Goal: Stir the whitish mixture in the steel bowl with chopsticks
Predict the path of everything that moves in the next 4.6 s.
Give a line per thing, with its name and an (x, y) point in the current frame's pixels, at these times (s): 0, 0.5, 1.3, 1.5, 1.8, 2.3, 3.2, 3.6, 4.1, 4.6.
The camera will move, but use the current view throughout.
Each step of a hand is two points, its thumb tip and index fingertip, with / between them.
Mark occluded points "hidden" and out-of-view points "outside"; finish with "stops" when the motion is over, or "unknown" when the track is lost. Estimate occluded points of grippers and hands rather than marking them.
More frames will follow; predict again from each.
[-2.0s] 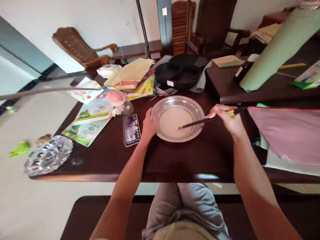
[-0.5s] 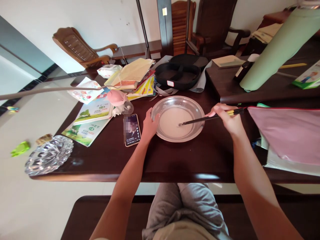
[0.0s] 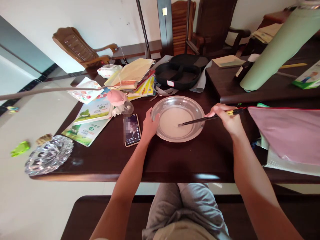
pair of black chopsticks with gold bands: (211, 117) (210, 118) (196, 117) (212, 118) (190, 114) (192, 114) (191, 119) (195, 121) (193, 121) (203, 118)
right hand: (211, 107)/(206, 117) (210, 107)/(206, 118) (194, 114)/(194, 118) (212, 104)/(207, 119) (188, 109)/(187, 119) (188, 107)/(189, 115) (187, 118)/(192, 120) (190, 114)/(193, 121) (187, 124)/(198, 115) (212, 103)/(212, 109)

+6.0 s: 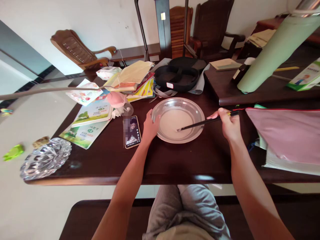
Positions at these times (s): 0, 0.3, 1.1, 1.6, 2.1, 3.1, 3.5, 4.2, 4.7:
pair of black chopsticks with gold bands: (208, 121) (198, 118) (195, 125) (196, 124) (196, 123) (196, 122) (200, 126) (202, 119) (203, 119)
right hand: (216, 108)/(210, 120) (206, 112)/(202, 118) (204, 118)/(198, 125) (205, 117)/(200, 124) (204, 118)/(200, 125) (205, 117)/(200, 123) (208, 116)/(203, 125) (210, 113)/(204, 121) (210, 113)/(205, 121)

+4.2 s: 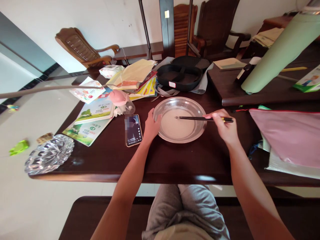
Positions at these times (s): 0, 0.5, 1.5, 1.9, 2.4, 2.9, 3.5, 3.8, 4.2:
pair of black chopsticks with gold bands: (205, 119) (205, 119) (199, 121) (197, 125) (198, 125) (199, 125) (197, 122) (213, 122) (211, 120)
right hand: (212, 114)/(206, 121) (213, 113)/(207, 121) (206, 116)/(201, 122) (205, 118)/(201, 126) (206, 118)/(202, 126) (207, 118)/(202, 125) (204, 118)/(199, 125) (222, 111)/(213, 122) (219, 112)/(210, 121)

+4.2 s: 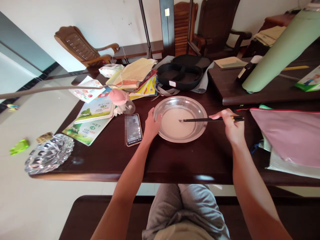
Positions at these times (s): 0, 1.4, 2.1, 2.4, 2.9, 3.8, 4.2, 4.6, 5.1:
pair of black chopsticks with gold bands: (211, 119) (211, 119) (212, 123) (207, 118) (208, 118) (197, 120) (202, 123) (206, 123) (203, 124)
right hand: (220, 111)/(211, 121) (220, 110)/(211, 119) (222, 111)/(212, 122) (216, 112)/(209, 120) (216, 112)/(208, 120) (204, 117)/(199, 122) (212, 114)/(206, 124) (216, 113)/(208, 123) (212, 114)/(206, 124)

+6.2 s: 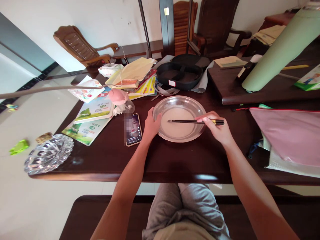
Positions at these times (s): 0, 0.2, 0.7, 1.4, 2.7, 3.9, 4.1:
pair of black chopsticks with gold bands: (196, 121) (209, 117) (210, 117) (204, 123) (208, 117) (208, 123) (200, 118)
right hand: (204, 117)/(199, 123) (218, 110)/(210, 118) (220, 109)/(211, 118) (212, 114)/(206, 124) (217, 110)/(209, 119) (218, 111)/(211, 123) (207, 114)/(202, 121)

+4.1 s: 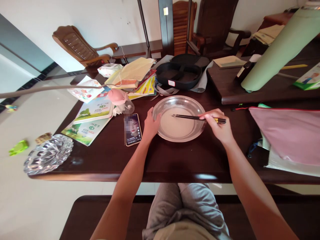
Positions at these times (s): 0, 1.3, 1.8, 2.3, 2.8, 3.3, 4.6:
pair of black chopsticks with gold bands: (199, 118) (204, 124) (202, 124) (201, 124) (200, 124) (203, 124) (202, 118)
right hand: (206, 114)/(201, 121) (213, 113)/(206, 123) (210, 114)/(204, 124) stops

